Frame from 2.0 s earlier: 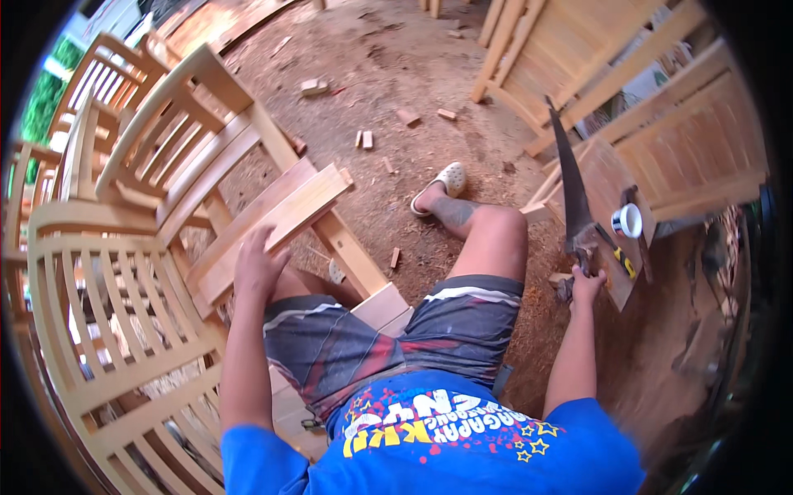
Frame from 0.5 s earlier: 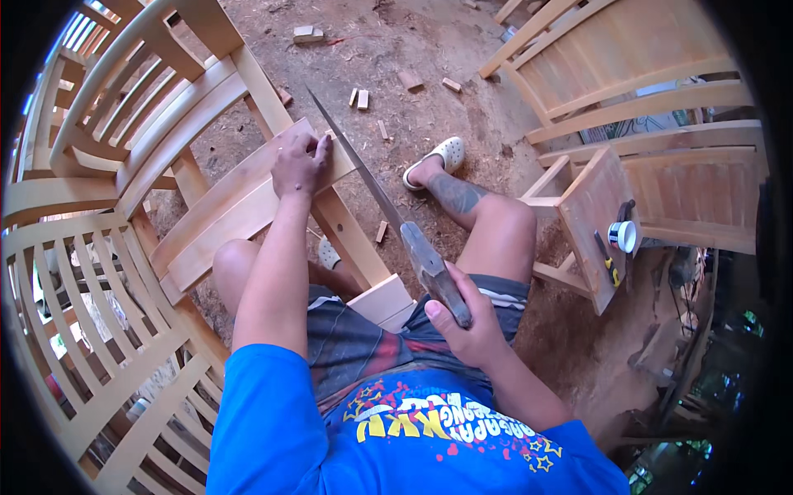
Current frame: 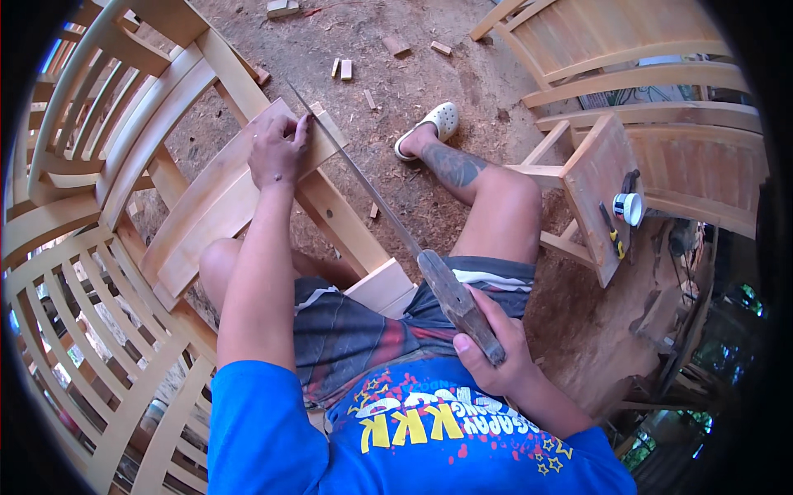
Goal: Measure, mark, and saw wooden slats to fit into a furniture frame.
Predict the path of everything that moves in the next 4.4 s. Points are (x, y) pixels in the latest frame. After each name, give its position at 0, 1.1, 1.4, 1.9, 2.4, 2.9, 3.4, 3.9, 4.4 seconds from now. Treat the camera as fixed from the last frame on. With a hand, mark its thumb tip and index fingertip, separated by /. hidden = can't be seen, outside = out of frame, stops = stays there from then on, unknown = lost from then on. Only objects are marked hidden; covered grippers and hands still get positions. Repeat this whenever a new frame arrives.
hand saw: (403, 233) (406, 236) (320, 112) (370, 191) (413, 240) (369, 193) (317, 119) (311, 93) (361, 175)
right hand: (457, 334)/(467, 279) (459, 332)/(467, 280) (358, 183)/(361, 161) (423, 285)/(428, 237) (465, 340)/(471, 290) (412, 275)/(421, 226) (344, 175)/(354, 154) (337, 150)/(344, 139) (403, 256)/(407, 214)

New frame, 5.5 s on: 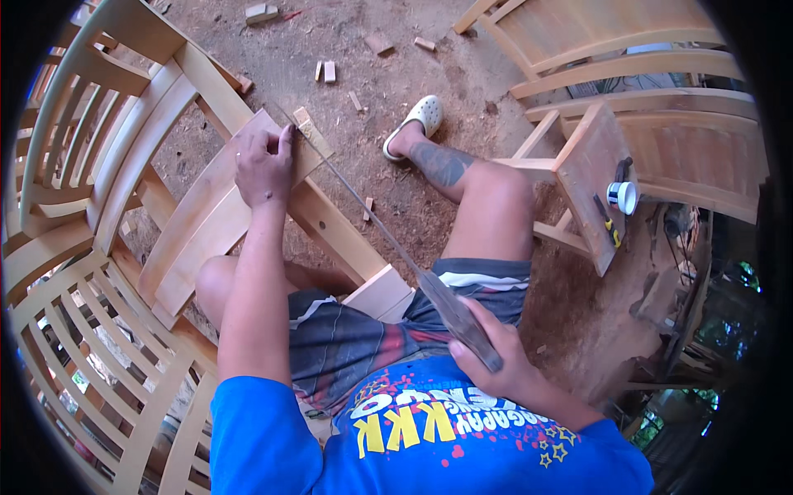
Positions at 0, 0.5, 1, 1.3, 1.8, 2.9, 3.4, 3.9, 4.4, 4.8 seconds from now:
hand saw: (399, 250) (317, 169) (301, 130) (401, 253) (322, 168) (319, 155) (403, 261) (333, 182) (298, 123) (399, 260)
right hand: (450, 339)/(455, 289) (353, 230)/(358, 193) (329, 183)/(337, 157) (443, 336)/(451, 285) (353, 227)/(361, 190) (354, 215)/(360, 182) (448, 342)/(453, 291) (364, 251)/(371, 204) (313, 168)/(320, 148) (442, 339)/(448, 286)

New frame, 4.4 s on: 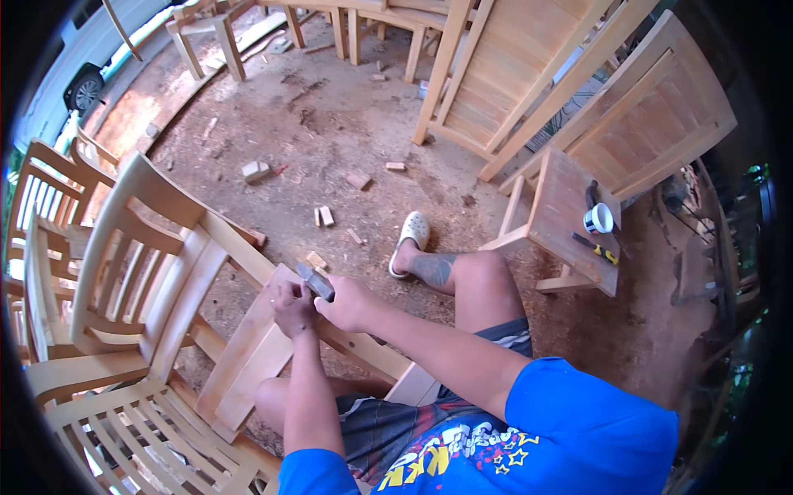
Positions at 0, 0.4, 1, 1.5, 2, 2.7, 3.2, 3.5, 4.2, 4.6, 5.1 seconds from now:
hand saw: (309, 275) (406, 355) (381, 339) (310, 280) (349, 316) (346, 311) (400, 349) (320, 280) (331, 288) (366, 326) (380, 339)
right hand: (328, 305)/(330, 290) (454, 402)/(448, 363) (423, 384)/(419, 347) (335, 315)/(338, 301) (396, 361)/(386, 331) (388, 354)/(379, 320) (449, 397)/(438, 359) (365, 336)/(357, 302) (376, 339)/(368, 301) (409, 373)/(397, 329) (425, 384)/(412, 348)

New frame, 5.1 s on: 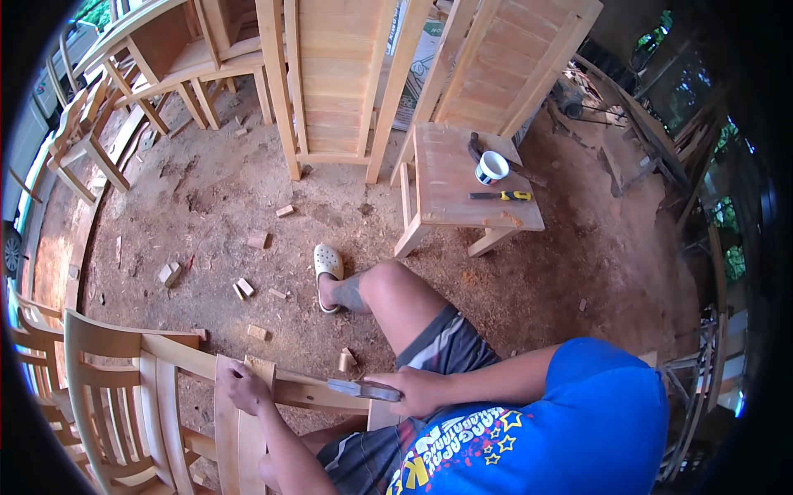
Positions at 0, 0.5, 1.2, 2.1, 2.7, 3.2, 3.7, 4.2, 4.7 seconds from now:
hand saw: (332, 385) (363, 232) (424, 205) (412, 194) stops
pale wooden slat: (253, 433) (258, 435) (254, 441) (254, 441) (263, 447) (224, 464) (200, 452) stops
left hand: (240, 364)/(245, 375) (271, 362)/(249, 364) (275, 405)/(272, 403) (260, 442)/(257, 440) (272, 459)/(245, 454) (241, 480)/(213, 464) (225, 468)/(206, 464) (222, 472)/(204, 467) (220, 474)/(202, 466)
right hand: (392, 407)/(365, 380) (408, 272)/(412, 278) (482, 234)/(478, 244) (420, 237)/(419, 227) (281, 336)/(287, 336) (229, 360)/(237, 356) (217, 373)/(201, 360) stops

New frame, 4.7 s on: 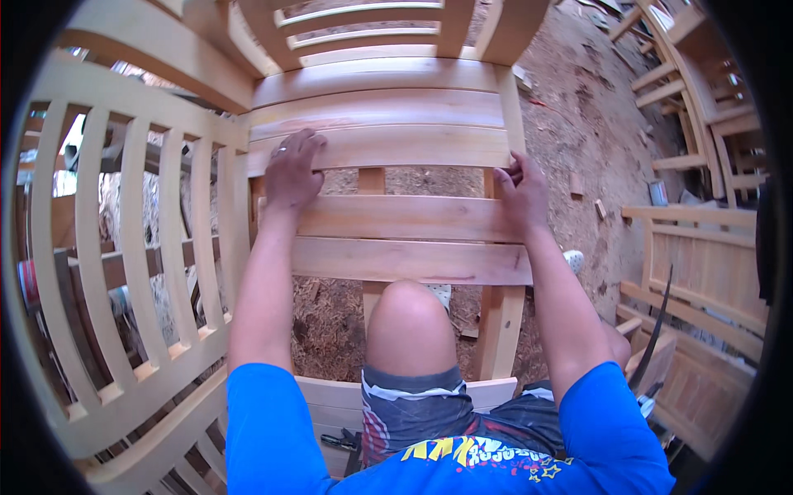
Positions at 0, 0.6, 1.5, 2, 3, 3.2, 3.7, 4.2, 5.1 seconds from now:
hand saw: (649, 350) (649, 350) (649, 350) (649, 350) (649, 350) (649, 350) (649, 350) (635, 358) (648, 356)
pale wooden slat: (378, 146) (404, 141) (470, 150) (470, 150) (439, 148) (423, 146) (545, 271) (500, 302) (520, 321)
left hand: (317, 169)/(325, 142) (301, 171)/(311, 133) (466, 82)/(436, 51) (465, 94)/(439, 65) (430, 156)/(449, 116) (412, 136)/(440, 103) (459, 204)/(521, 179) (472, 263)/(493, 208) (499, 271)/(518, 230)
right hand: (500, 170)/(510, 156) (480, 167)/(491, 155) (568, 289)/(574, 274) (539, 284)/(541, 268) (517, 290)/(517, 278) (514, 298)/(512, 286) (540, 319)/(539, 309) (603, 419)/(614, 418) (624, 424)/(629, 420)

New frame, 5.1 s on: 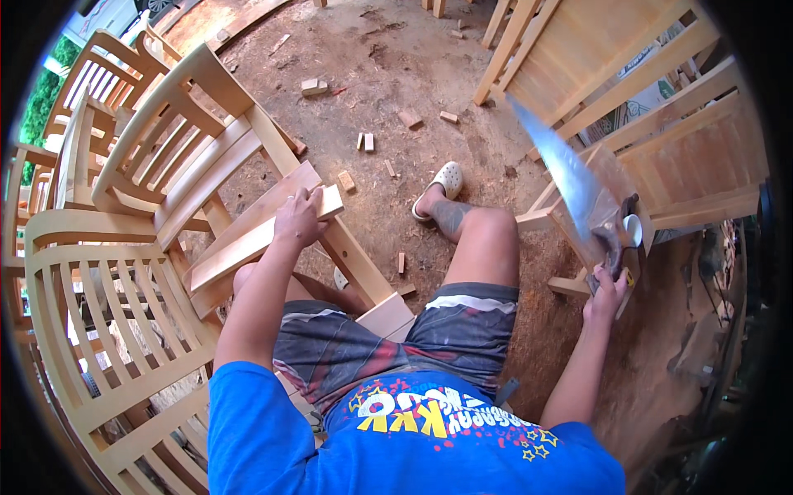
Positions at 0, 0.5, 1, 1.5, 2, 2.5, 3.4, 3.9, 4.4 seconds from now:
hand saw: (574, 186) (418, 187) (364, 217) (360, 203) (355, 201) (357, 213) (401, 178) (354, 225) (353, 224)
pale wooden slat: (264, 239) (272, 224) (274, 212) (271, 210) (275, 207) (276, 205) (276, 215) stops
left hand: (327, 226)/(319, 191) (335, 184)/(330, 185) (338, 182)/(333, 183) (341, 184)/(334, 186) (339, 183)/(332, 186) (336, 182)/(329, 185) (340, 213)/(325, 178) (330, 208)/(321, 187) (330, 212)/(321, 188)
right hand: (601, 266)/(608, 258) (446, 250)/(456, 213) (386, 279)/(397, 235) (381, 264)/(389, 225) (379, 259)/(386, 219) (378, 267)/(385, 223) (409, 246)/(423, 207) (383, 290)/(390, 243) (373, 278)/(379, 236)

